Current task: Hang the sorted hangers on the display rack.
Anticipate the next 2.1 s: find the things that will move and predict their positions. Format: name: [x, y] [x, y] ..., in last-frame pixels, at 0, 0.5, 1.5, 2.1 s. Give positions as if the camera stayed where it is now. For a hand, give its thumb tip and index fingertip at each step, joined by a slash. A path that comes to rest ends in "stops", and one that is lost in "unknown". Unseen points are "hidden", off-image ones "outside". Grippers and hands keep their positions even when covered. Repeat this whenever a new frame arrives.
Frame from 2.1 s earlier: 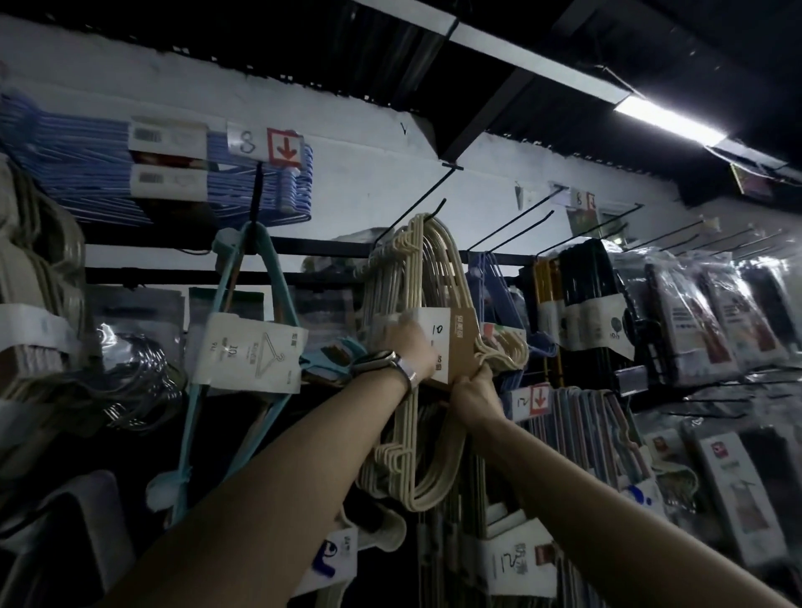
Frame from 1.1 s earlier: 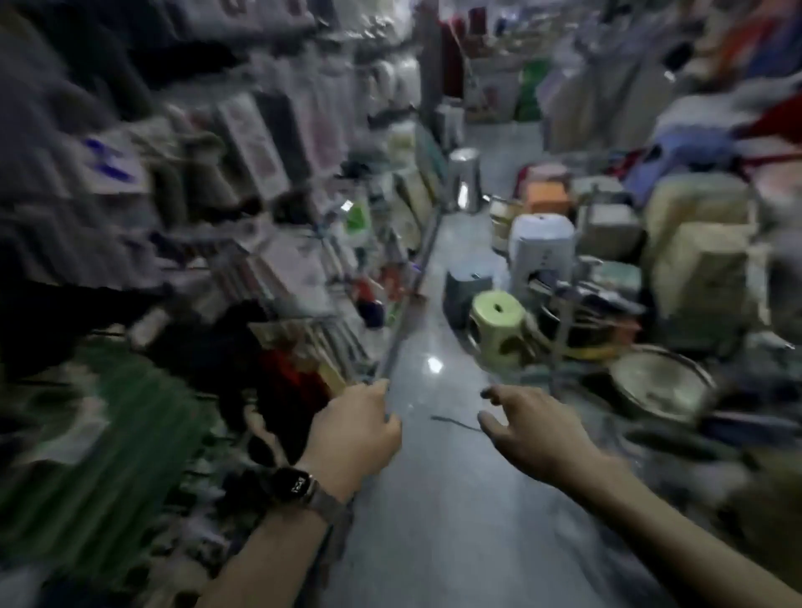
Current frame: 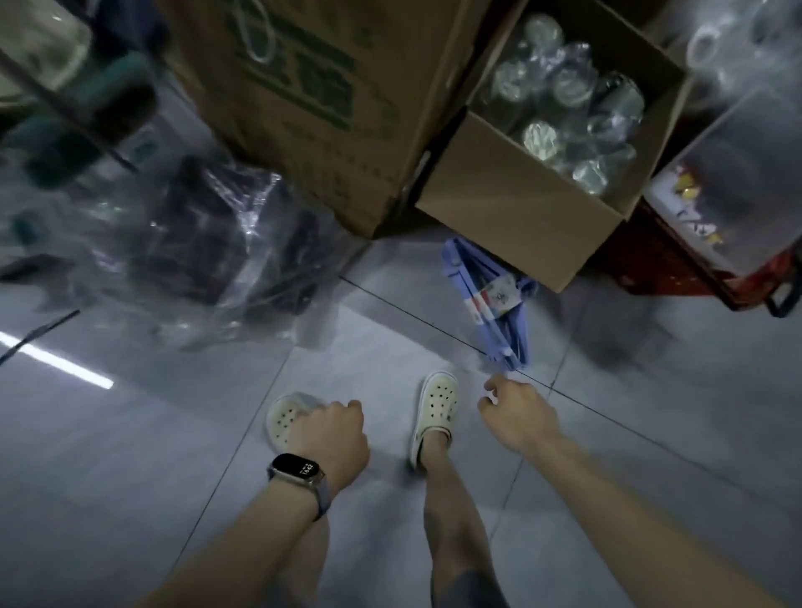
blue hanger bundle with colorful label: [494, 301] [500, 297] [470, 319] [468, 329]
left hand: [355, 427]/[352, 419] [441, 320]/[445, 305] [445, 316]/[442, 318] [423, 347]/[420, 343]
right hand: [485, 397]/[487, 383] [506, 351]/[514, 344] [485, 356]/[482, 353] [512, 381]/[532, 366]

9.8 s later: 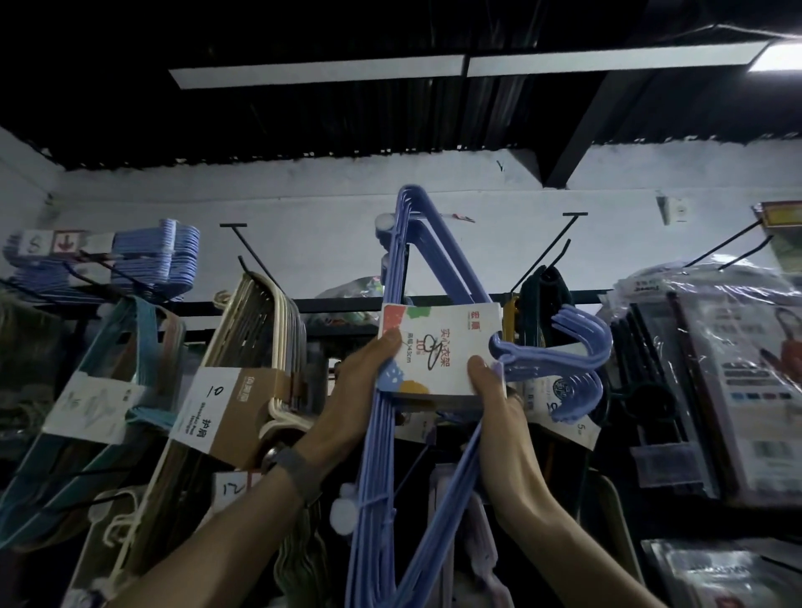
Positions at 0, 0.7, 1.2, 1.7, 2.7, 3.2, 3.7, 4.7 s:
blue hanger bundle with colorful label: [439, 357] [424, 362] [420, 378] [420, 382] [418, 382] [428, 386] [428, 387] [425, 376]
left hand: [404, 335]/[418, 337] [377, 339]/[404, 341] [380, 348]/[401, 350] [377, 358]/[405, 359] [378, 349]/[404, 365] [389, 343]/[410, 350] [388, 337]/[411, 339] [386, 330]/[410, 343]
right hand: [481, 353]/[467, 363] [446, 360]/[423, 378] [447, 378]/[436, 398] [443, 399]/[427, 401] [438, 353]/[431, 379] [465, 364]/[460, 402] [462, 368]/[441, 388] [451, 342]/[440, 386]

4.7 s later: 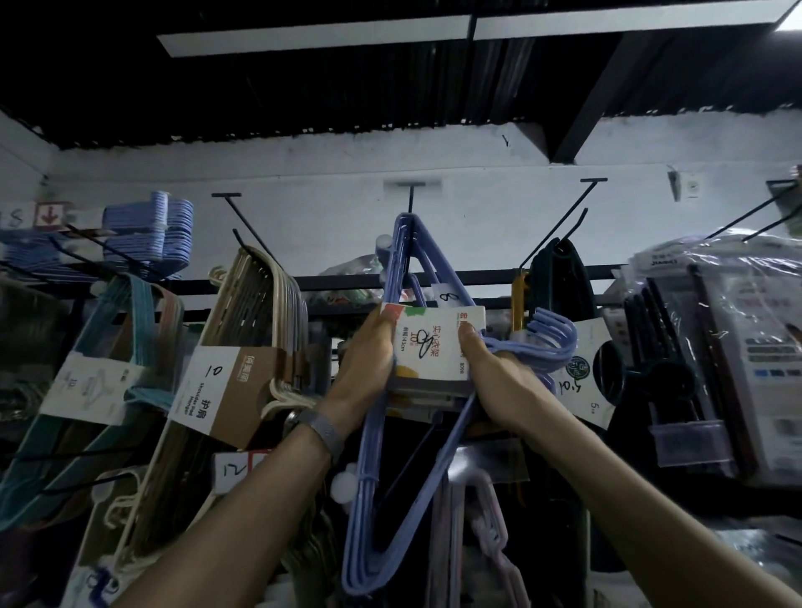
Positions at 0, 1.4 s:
blue hanger bundle with colorful label: [432, 352] [426, 382]
left hand: [391, 305]/[416, 318] [401, 348]/[413, 365]
right hand: [461, 317]/[448, 364] [426, 384]/[426, 400]

